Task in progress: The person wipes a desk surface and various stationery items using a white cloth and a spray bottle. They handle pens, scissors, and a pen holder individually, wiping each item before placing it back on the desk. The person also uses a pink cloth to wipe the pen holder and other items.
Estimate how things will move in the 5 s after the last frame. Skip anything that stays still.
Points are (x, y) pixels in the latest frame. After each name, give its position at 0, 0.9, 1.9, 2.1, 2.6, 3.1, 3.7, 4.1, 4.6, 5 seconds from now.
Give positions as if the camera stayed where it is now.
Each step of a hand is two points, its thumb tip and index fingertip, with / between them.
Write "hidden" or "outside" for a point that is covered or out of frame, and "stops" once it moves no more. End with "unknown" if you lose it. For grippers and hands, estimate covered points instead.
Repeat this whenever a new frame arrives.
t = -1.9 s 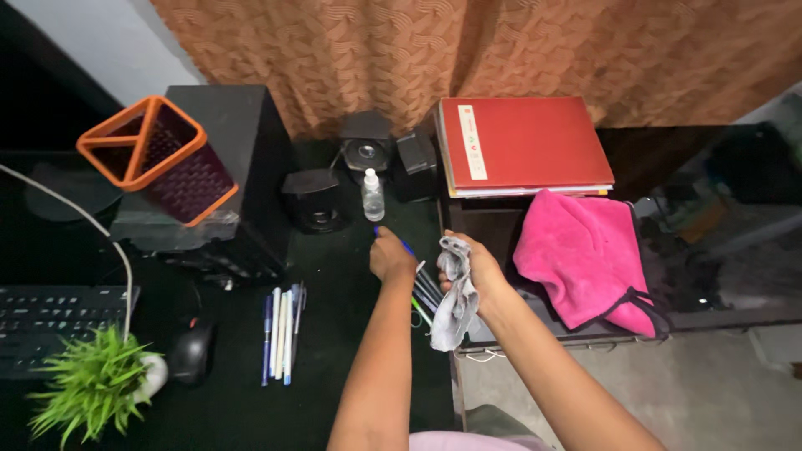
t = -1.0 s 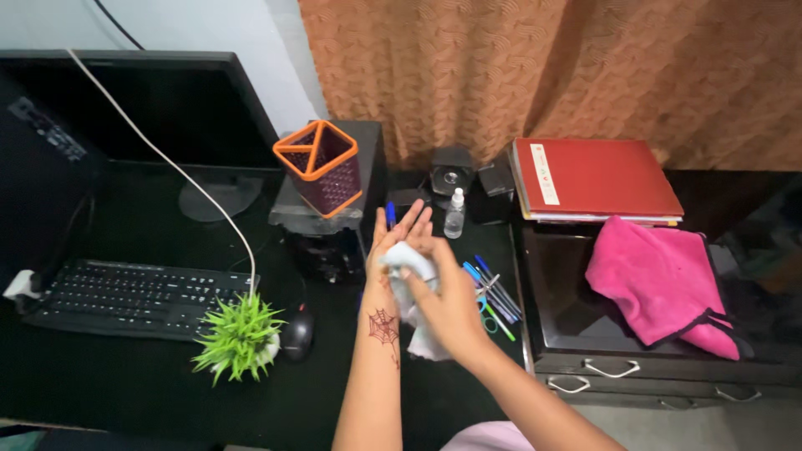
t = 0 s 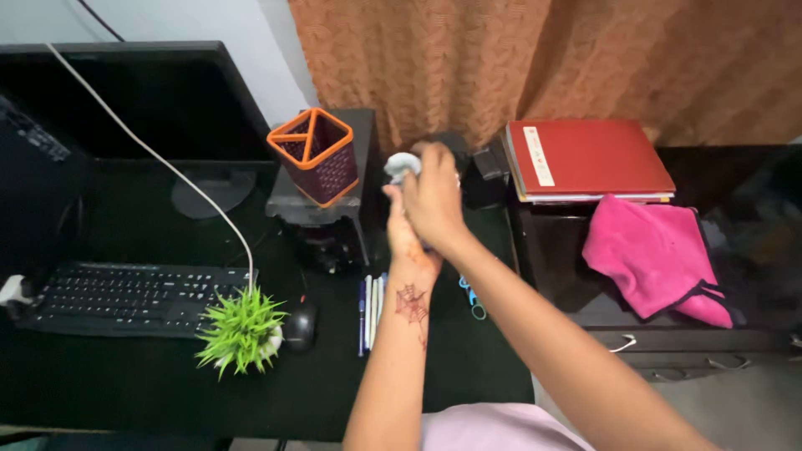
white cloth: (402, 167) (444, 224) (389, 200) (394, 260) (491, 272) (509, 275) (548, 225) (545, 231) (437, 236) (401, 226)
clear pen with blue cap: (409, 253) (390, 240) (384, 226) (383, 224) (353, 287) (359, 311) (351, 320) stops
left hand: (387, 196)/(422, 182) (389, 208)/(383, 188) (366, 219)/(399, 192) (359, 229)/(376, 209) (357, 283)/(351, 278) (366, 308)/(359, 298) (487, 260)/(483, 251) (485, 251)/(485, 247) (419, 228)/(437, 210) (368, 218)/(408, 200)
right hand: (406, 181)/(415, 157) (442, 197)/(441, 185) (403, 209)/(401, 187) (396, 261)/(389, 238) (486, 227)/(469, 234) (508, 234)/(501, 236) (550, 211)/(548, 199) (549, 201)/(540, 201) (442, 256)/(437, 235) (408, 260)/(405, 235)

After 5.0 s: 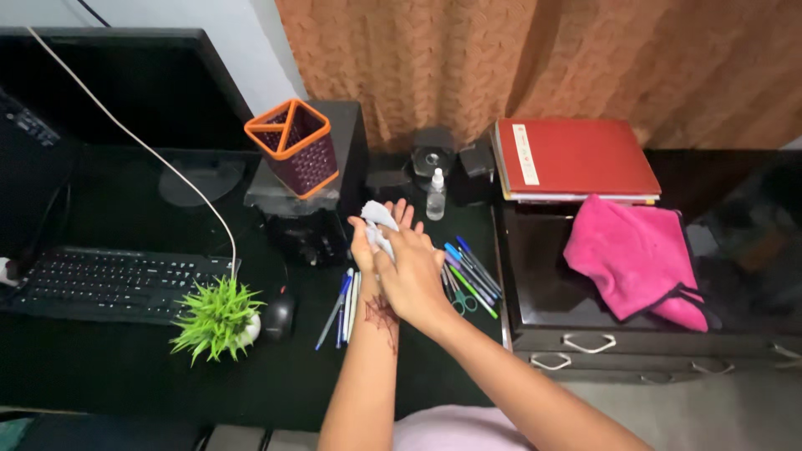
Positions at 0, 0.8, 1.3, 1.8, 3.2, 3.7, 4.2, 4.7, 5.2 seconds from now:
white cloth: (380, 228) (409, 261) (417, 218) (386, 237) (503, 255) (466, 231) (457, 215) (358, 235) (348, 248)
blue-handled scissors: hidden (402, 282) (403, 258) hidden (336, 318) stops
black pen: hidden hidden hidden hidden hidden (459, 253) (414, 265) (385, 237) (357, 210)
left hand: (352, 218)/(393, 202) (363, 223)/(383, 223) (374, 214)/(403, 204) (356, 234)/(384, 210) (457, 270)/(450, 259) (480, 243)/(482, 240) (403, 235)/(418, 251) (348, 221)/(344, 206) (319, 211)/(353, 188)
right hand: (384, 262)/(385, 237) (394, 266)/(399, 245) (421, 238)/(424, 218) (394, 260)/(394, 244) (516, 231)/(508, 229) (469, 225)/(470, 221) (476, 182)/(456, 186) (366, 265)/(358, 240) (340, 282)/(344, 259)

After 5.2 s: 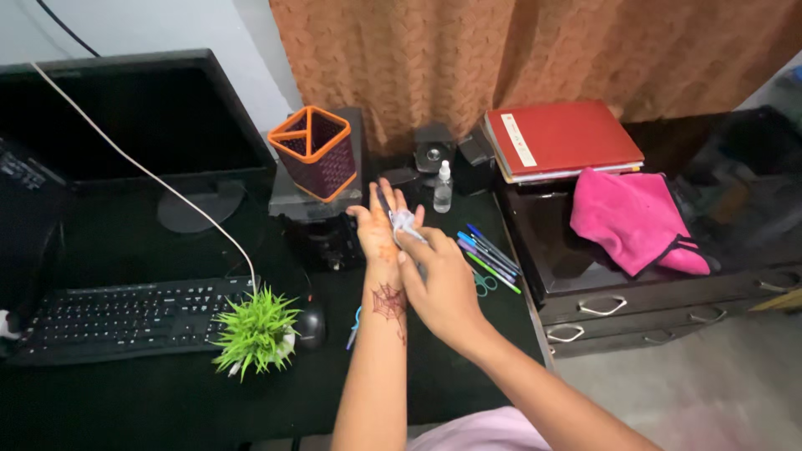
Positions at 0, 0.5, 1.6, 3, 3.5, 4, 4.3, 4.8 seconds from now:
white cloth: (405, 228) (390, 259) (439, 189) (412, 229) (495, 248) (487, 246) (491, 251) (508, 230)
black pen: (383, 204) (375, 228) hidden hidden (376, 284) (378, 269) (393, 277) (380, 258)
left hand: (349, 209)/(375, 185) (357, 218)/(364, 197) (400, 201)/(443, 183) (391, 234)/(392, 216) (385, 295)/(384, 290) (389, 279)/(382, 273) (388, 294)/(394, 292) (381, 296)/(387, 291)
right hand: (404, 260)/(401, 240) (386, 276)/(386, 261) (434, 187)/(434, 185) (424, 253)/(407, 231) (492, 231)/(476, 223) (482, 229)/(467, 222) (486, 232)/(471, 225) (506, 211)/(496, 203)

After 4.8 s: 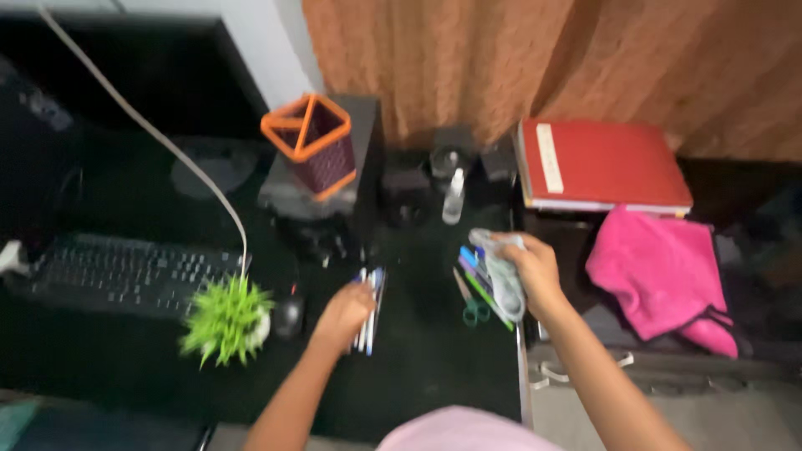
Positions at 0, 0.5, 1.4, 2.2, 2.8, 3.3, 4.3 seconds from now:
white cloth: (500, 273) (552, 268) (480, 247) (452, 292) (479, 301) (454, 202) (475, 316)
small green-handled scissors: (471, 306) (471, 306) hidden (417, 238) (411, 267) hidden hidden
left hand: (358, 310)/(366, 305) (473, 300)/(459, 297) (451, 226)/(469, 222) (395, 237)/(416, 227) (415, 266)/(405, 224) (436, 237)/(461, 214) (361, 319)/(344, 303)
right hand: (502, 253)/(493, 240) (554, 250)/(545, 237) (477, 257)/(472, 243) (430, 273)/(437, 254) (465, 270)/(464, 261) (456, 216)/(470, 185) (464, 285)/(459, 278)

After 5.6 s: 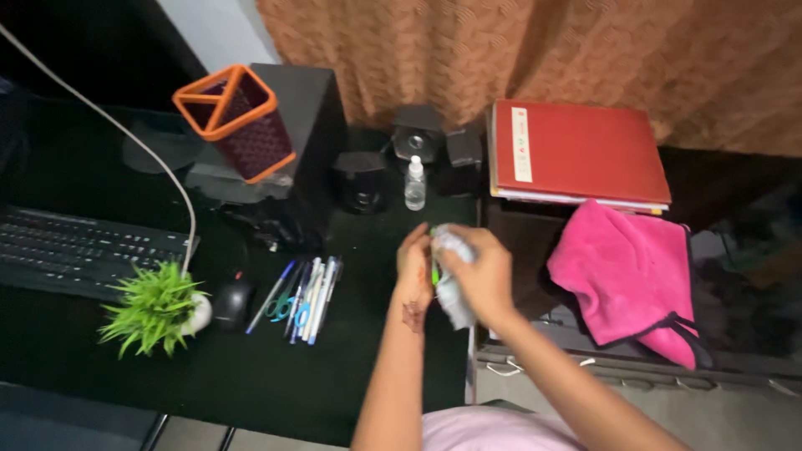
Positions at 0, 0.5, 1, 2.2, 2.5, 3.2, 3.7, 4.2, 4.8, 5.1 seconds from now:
white cloth: (451, 273) (363, 262) (294, 275) (479, 269) (504, 259) (466, 246) (342, 203) (278, 286) (262, 318) (281, 242)
green pen: (435, 272) (359, 212) (311, 230) (309, 308) stops
purple pen: hidden (445, 283) (445, 283) (445, 283) (445, 283) (433, 234) (381, 231) (306, 228) (280, 211) (285, 220)
left hand: (432, 235)/(431, 226) (335, 208)/(361, 189) (278, 230)/(312, 207) (334, 280)/(331, 262) (444, 268)/(437, 273) (432, 232)/(431, 223) (322, 209)/(363, 185) (270, 224)/(305, 193) (269, 231)/(285, 195) (299, 237)/(330, 219)
right hand: (438, 248)/(446, 230) (355, 253)/(364, 234) (289, 287)/(294, 260) (481, 228)/(472, 228) (501, 223)/(491, 223) (480, 205)/(473, 206) (335, 190)/(347, 163) (268, 299)/(282, 267) (246, 284)/(264, 258) (267, 265)/(286, 233)

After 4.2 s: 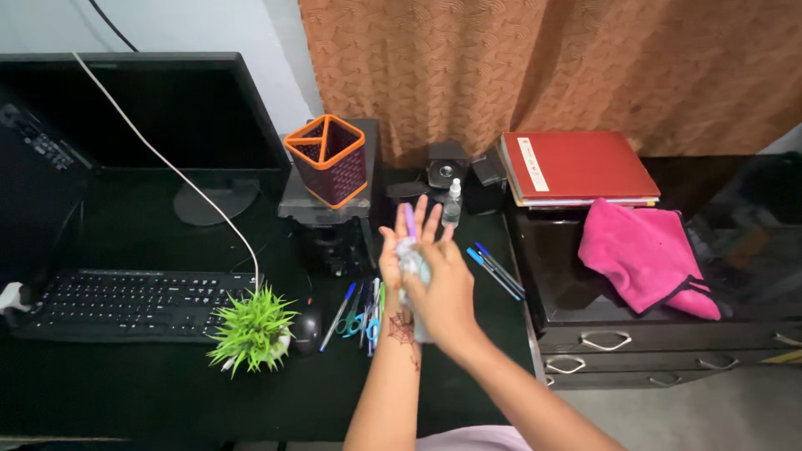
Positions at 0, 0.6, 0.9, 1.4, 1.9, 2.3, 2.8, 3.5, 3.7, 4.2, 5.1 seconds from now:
white cloth: (414, 266) (405, 292) (421, 225) (426, 196) (405, 285) (369, 263) (387, 273) (529, 221) (532, 217) (543, 226) (451, 211)
purple pen: (410, 228) (387, 217) (392, 225) (400, 237) (408, 248) (375, 229) (379, 258) (382, 300) (382, 311) stops
pen with light blue cap: (494, 274) (494, 274) (494, 274) (494, 274) (494, 274) (494, 274) (494, 274) (494, 274) (494, 274) (493, 270) (457, 276)
left hand: (378, 229)/(405, 201) (380, 234)/(384, 207) (408, 235)/(431, 218) (391, 225)/(428, 208) (381, 247)/(403, 221) (338, 240)/(368, 209) (368, 257)/(386, 237) (405, 281)/(388, 259) (470, 257)/(465, 256) (494, 257)/(483, 262) (432, 210)/(464, 194)
right hand: (408, 277)/(414, 250) (394, 263)/(397, 246) (413, 244)/(423, 219) (423, 205)/(431, 186) (400, 274)/(413, 257) (364, 281)/(372, 262) (383, 280)/(389, 256) (519, 197)/(515, 206) (523, 190)/(517, 200) (534, 200)/(529, 209) (447, 214)/(456, 194)

